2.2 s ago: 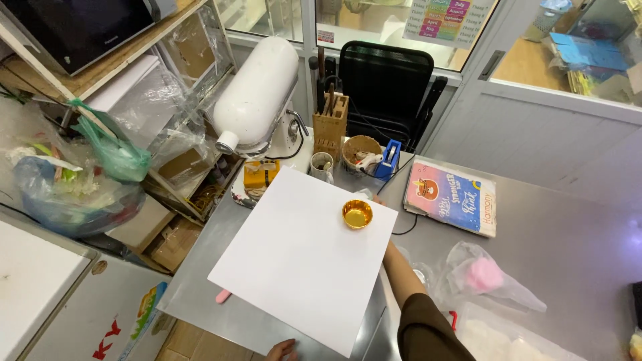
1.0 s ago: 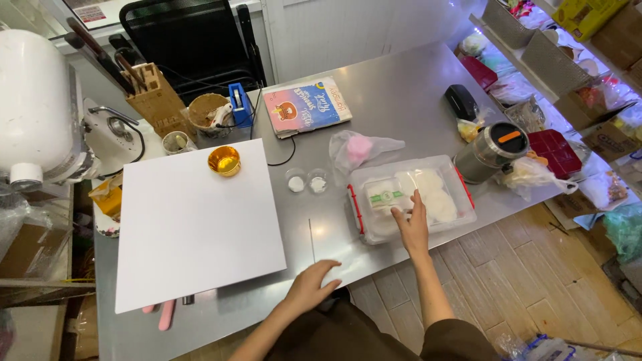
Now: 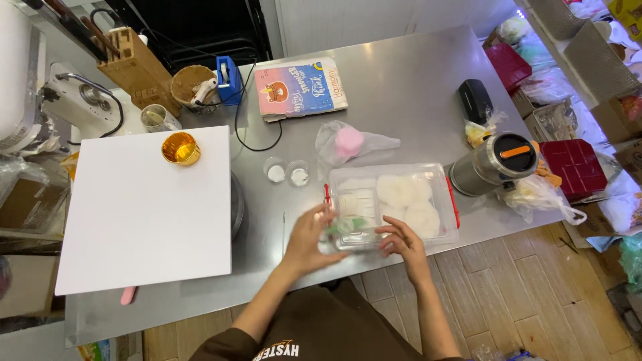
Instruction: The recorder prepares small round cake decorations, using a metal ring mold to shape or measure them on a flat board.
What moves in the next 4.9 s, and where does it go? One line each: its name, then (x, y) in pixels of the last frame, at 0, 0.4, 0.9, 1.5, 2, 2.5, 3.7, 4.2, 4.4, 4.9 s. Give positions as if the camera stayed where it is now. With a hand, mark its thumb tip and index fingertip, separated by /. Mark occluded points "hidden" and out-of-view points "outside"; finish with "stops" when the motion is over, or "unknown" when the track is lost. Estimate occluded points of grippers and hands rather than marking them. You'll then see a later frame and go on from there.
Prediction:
clear lid with green label: (353, 229) (417, 209) (419, 205) stops
left hand: (347, 253)/(334, 212) (358, 236)/(355, 202) (350, 241)/(346, 215) (351, 210)/(349, 200) (353, 193)/(352, 183) (350, 202)/(353, 192) (355, 202)/(352, 191) (356, 203)/(356, 191) (356, 203)/(354, 189) (353, 194)/(347, 181)
right hand: (393, 233)/(390, 217) (435, 215)/(446, 205) (389, 220)/(391, 213) (367, 216)/(366, 206) (367, 217)/(367, 209) (365, 221)/(368, 211) stops

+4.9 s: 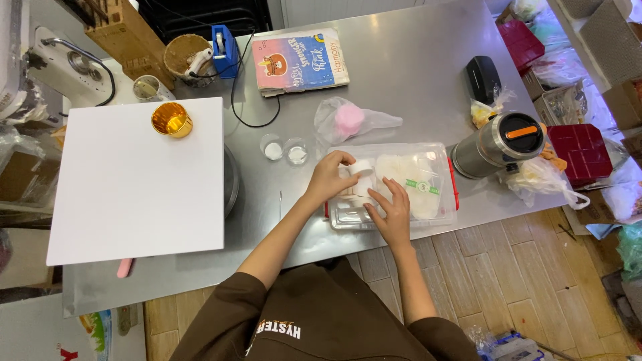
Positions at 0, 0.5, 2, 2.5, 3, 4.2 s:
stack of white round discs: (359, 168) (316, 210) (307, 227) stops
left hand: (357, 177)/(351, 163) (309, 211)/(305, 198) (299, 229)/(293, 219) stops
right hand: (366, 205)/(370, 191) (369, 185)/(367, 174) (372, 182)/(370, 183) (367, 193)/(365, 184) (372, 177)/(369, 178) (370, 177)/(374, 173)

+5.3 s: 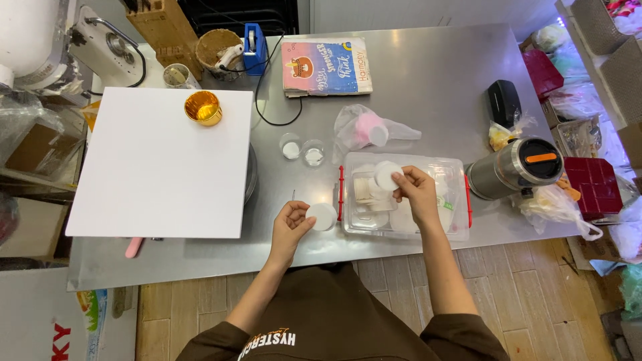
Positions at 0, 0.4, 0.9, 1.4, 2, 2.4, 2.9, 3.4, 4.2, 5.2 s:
stack of white round discs: (321, 217) (334, 193) (328, 194) (340, 215) (400, 236) (401, 245) (399, 240) (398, 235) (391, 234) (390, 235)
white round disc: (387, 175) (359, 198) (347, 196) hidden hidden hidden hidden hidden hidden hidden
left hand: (315, 218)/(309, 208) (328, 198)/(323, 180) (331, 203)/(321, 179) (343, 223)/(334, 189) (375, 202)/(384, 190) (378, 189)/(378, 192) (379, 191)/(380, 189) (378, 201)/(391, 194) (386, 218)/(391, 203) (383, 194)/(384, 189)
right hand: (392, 175)/(391, 177) (371, 198)/(363, 195) (353, 195)/(346, 193) (361, 201)/(342, 190) (413, 231)/(404, 219) (412, 241)/(407, 230) (407, 234)/(402, 223) (406, 229)/(402, 216) (390, 229)/(394, 219) (389, 231)/(393, 218)

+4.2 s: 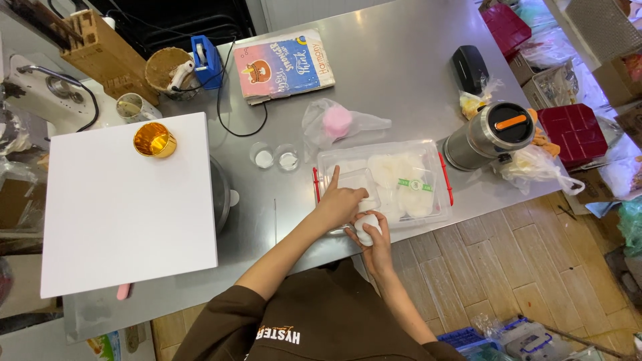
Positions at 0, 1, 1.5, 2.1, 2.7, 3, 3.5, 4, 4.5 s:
stack of white round discs: (367, 229) (366, 229) (379, 227) (395, 261) (402, 238) (400, 241) (432, 231) (424, 229) (412, 225)
left hand: (360, 213)/(364, 197) (355, 188)/(356, 183) (360, 196)/(364, 191) (352, 236)/(355, 237) (359, 180)/(364, 179) (360, 182)/(364, 181) (360, 193)/(365, 177) (354, 187)/(369, 172) (376, 215)/(376, 191)
right hand: (365, 224)/(369, 212) (364, 226)/(367, 211) (380, 226)/(379, 207) (408, 276)/(385, 230) (414, 248)/(417, 212) (410, 252)/(413, 214) (444, 239)/(453, 203) (436, 235)/(441, 202) (422, 228)/(425, 195)

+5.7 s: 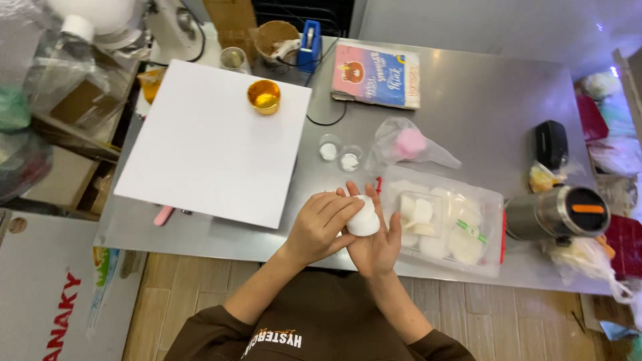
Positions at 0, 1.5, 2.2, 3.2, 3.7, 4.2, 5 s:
stack of white round discs: (361, 217) (164, 103) (178, 112) (163, 111) (167, 129) (166, 117) (149, 98)
left hand: (360, 232)/(361, 204) (169, 112)/(171, 85) (176, 123)/(188, 107) (158, 149)/(161, 121) (158, 156)/(158, 122) (188, 147)/(195, 120) (146, 123)/(141, 95)
right hand: (400, 211)/(366, 184) (230, 168)/(238, 148) (230, 172)/(237, 155) (221, 172)/(228, 156) (215, 174)/(221, 157) (189, 179)/(194, 156) (315, 185)/(324, 180)

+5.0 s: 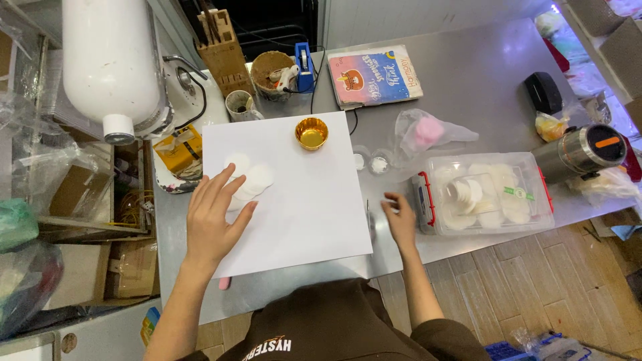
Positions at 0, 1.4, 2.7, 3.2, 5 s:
thin stick: (368, 221) outside hidden hidden (332, 223)
metal ring mold: hidden hidden hidden outside (326, 232)
left hand: (255, 204)/(244, 179) (616, 289)/(605, 288) (587, 349)/(601, 340) outside unknown
right hand: (382, 202)/(386, 194) outside outside outside (324, 230)/(322, 218)

